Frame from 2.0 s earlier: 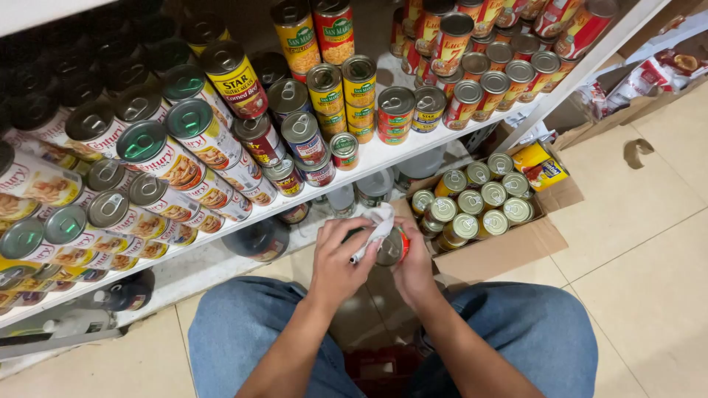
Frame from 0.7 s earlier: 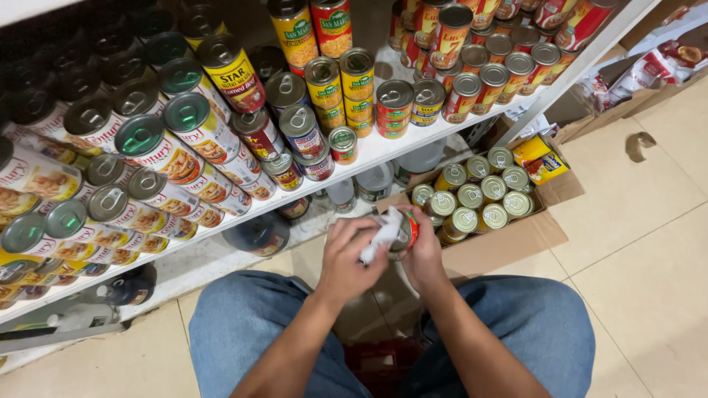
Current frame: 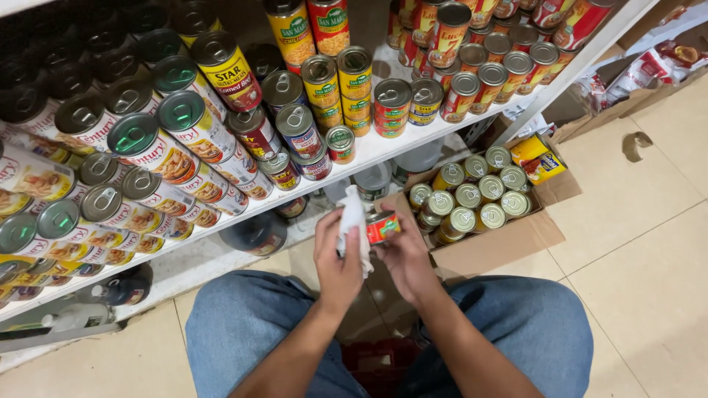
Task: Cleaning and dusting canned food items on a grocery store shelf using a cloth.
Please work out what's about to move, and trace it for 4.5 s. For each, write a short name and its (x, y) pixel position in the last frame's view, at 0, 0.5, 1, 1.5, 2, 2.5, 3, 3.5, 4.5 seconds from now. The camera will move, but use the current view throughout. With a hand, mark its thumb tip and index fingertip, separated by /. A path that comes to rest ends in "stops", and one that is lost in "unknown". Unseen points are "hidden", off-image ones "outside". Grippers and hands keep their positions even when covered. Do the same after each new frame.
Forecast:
white cloth: (353, 223) (351, 218) (348, 229) (363, 234) (354, 250) (353, 238) (370, 233) (356, 234) (363, 237)
short red San Marino tuna can: (383, 228) (380, 230) (372, 232) (391, 233) (377, 234) (377, 231) (391, 216) (382, 220) (389, 223)
left hand: (354, 226)/(356, 215) (348, 220)/(352, 208) (339, 202)/(344, 194) (356, 213)/(360, 208) (348, 215)/(351, 209) (348, 215)/(357, 211) (389, 243)/(371, 210) (356, 233)/(369, 234) (354, 223)/(369, 214)
right hand: (389, 229)/(381, 207) (386, 235)/(378, 208) (363, 250)/(376, 212) (378, 235)/(396, 214) (363, 251)/(384, 210) (364, 249)/(382, 204) (377, 233)/(407, 197) (376, 236)/(395, 195) (403, 230)/(395, 203)

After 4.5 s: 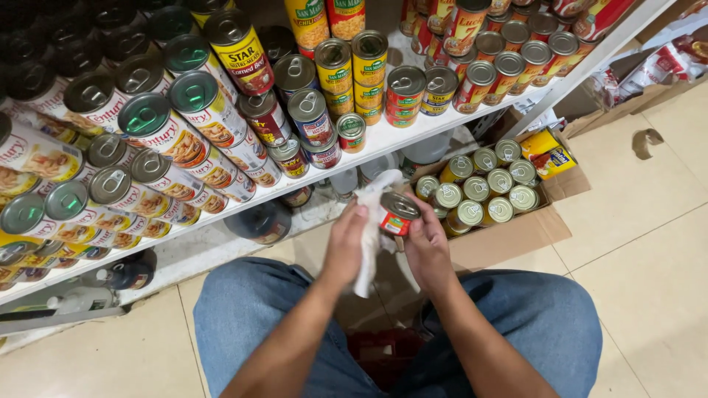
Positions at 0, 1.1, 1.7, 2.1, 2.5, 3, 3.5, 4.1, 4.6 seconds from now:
white cloth: (371, 227) (396, 224) (391, 219) (372, 232) (374, 233) (376, 227) (374, 225) (371, 240) (397, 234)
short red San Marino tuna can: (398, 213) (418, 218) (414, 209) (400, 215) (399, 216) (401, 208) (397, 210) (399, 214) (403, 203)
left hand: (362, 212)/(378, 203) (402, 234)/(401, 212) (398, 234)/(395, 206) (368, 219)/(374, 203) (368, 225)/(376, 208) (376, 229)/(384, 216) (376, 229)/(374, 207) (366, 214)/(376, 202) (408, 239)/(407, 226)
right hand: (413, 221)/(406, 194) (413, 215)/(419, 204) (406, 219)/(415, 196) (409, 221)/(406, 195) (411, 219)/(397, 192) (418, 216)/(412, 193) (426, 209)/(415, 191) (420, 219)/(399, 203) (422, 211)/(392, 217)

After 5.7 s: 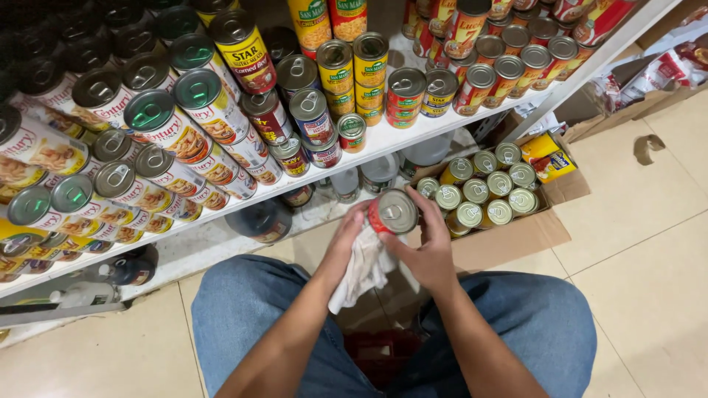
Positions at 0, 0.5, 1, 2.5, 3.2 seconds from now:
white cloth: (362, 265) (364, 270) (370, 256) (373, 244) (373, 247)
short red San Marino tuna can: (393, 212) (389, 214) (430, 111) (409, 76) (406, 79)
left hand: (372, 213)/(383, 199) (367, 214)/(382, 204) (365, 217)/(377, 210) (355, 215)/(379, 217) (355, 216)/(379, 219)
right hand: (379, 238)/(408, 187) (381, 240)/(411, 186) (434, 133)/(443, 106) (411, 96)/(427, 66) (408, 100)/(429, 67)

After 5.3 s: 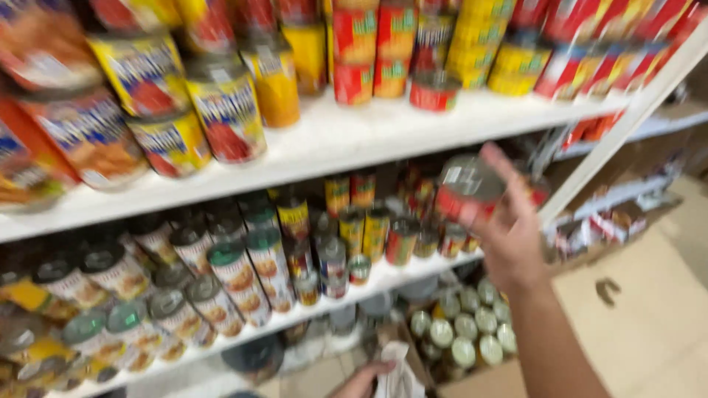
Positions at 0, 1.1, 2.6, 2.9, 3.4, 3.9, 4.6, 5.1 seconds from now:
white cloth: hidden (405, 349) (396, 355) (399, 358) (398, 362) (403, 361) (389, 356) (388, 362)
short red San Marino tuna can: (469, 190) hidden (404, 364) (407, 359) (397, 360) (401, 361) (392, 368) (396, 367)
right hand: (453, 219)/(481, 154) (412, 351)/(393, 335) (409, 355)/(404, 343) (421, 341)/(396, 346) (409, 351)/(398, 341) (415, 351)/(393, 348) (412, 351)/(390, 353) (414, 351)/(397, 347)

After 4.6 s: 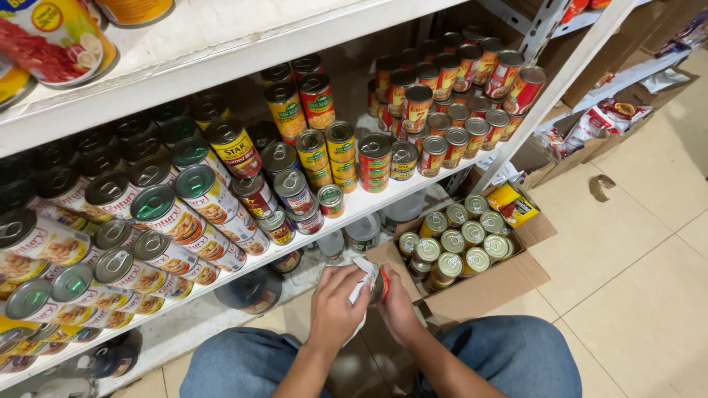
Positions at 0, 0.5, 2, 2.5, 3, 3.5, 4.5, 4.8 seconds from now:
white cloth: (362, 282) (362, 287) (376, 290) (376, 280) (372, 240) (354, 237) stops
short red San Marino tuna can: (378, 284) (382, 283) (386, 276) (387, 267) (382, 223) (382, 214) (385, 222) (386, 220)
left hand: (366, 288)/(367, 272) (368, 288)/(367, 273) (379, 300)/(380, 288) (382, 296)/(384, 287) (380, 250)/(382, 243) (356, 223)/(357, 215) stops
right hand: (393, 270)/(371, 273) (394, 269)/(377, 268) (400, 264)/(379, 271) (401, 253)/(380, 263) (400, 215)/(374, 218) (386, 209)/(388, 194) (406, 218)/(398, 226) (405, 220)/(399, 224)

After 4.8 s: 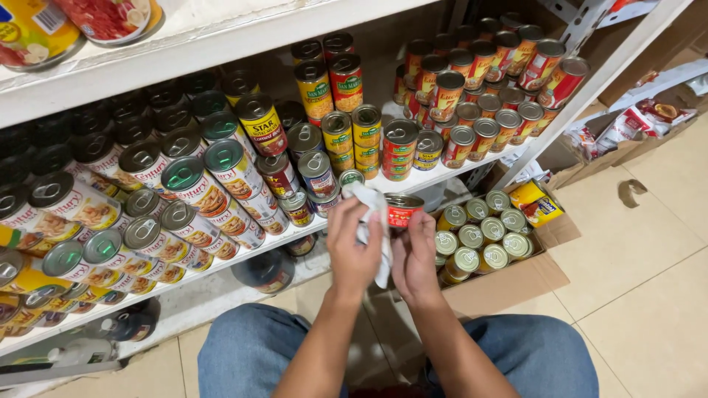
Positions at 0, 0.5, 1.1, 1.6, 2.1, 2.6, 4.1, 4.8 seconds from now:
short red San Marino tuna can: (403, 210) (400, 214) (406, 217) (398, 213) (410, 215) (408, 221) (408, 227) (411, 215)
left hand: (375, 215)/(376, 208) (366, 211)/(368, 205) (375, 213)/(375, 208) (368, 207)/(365, 202) (390, 221)/(385, 216) (376, 211)/(374, 205) (377, 218)/(373, 214) (394, 229)/(391, 222)
right hand: (423, 211)/(416, 214) (425, 211)/(406, 205) (432, 214)/(408, 200) (427, 213)/(407, 196) (433, 215)/(407, 202) (443, 214)/(409, 196) (442, 206)/(408, 203) (441, 214)/(414, 201)

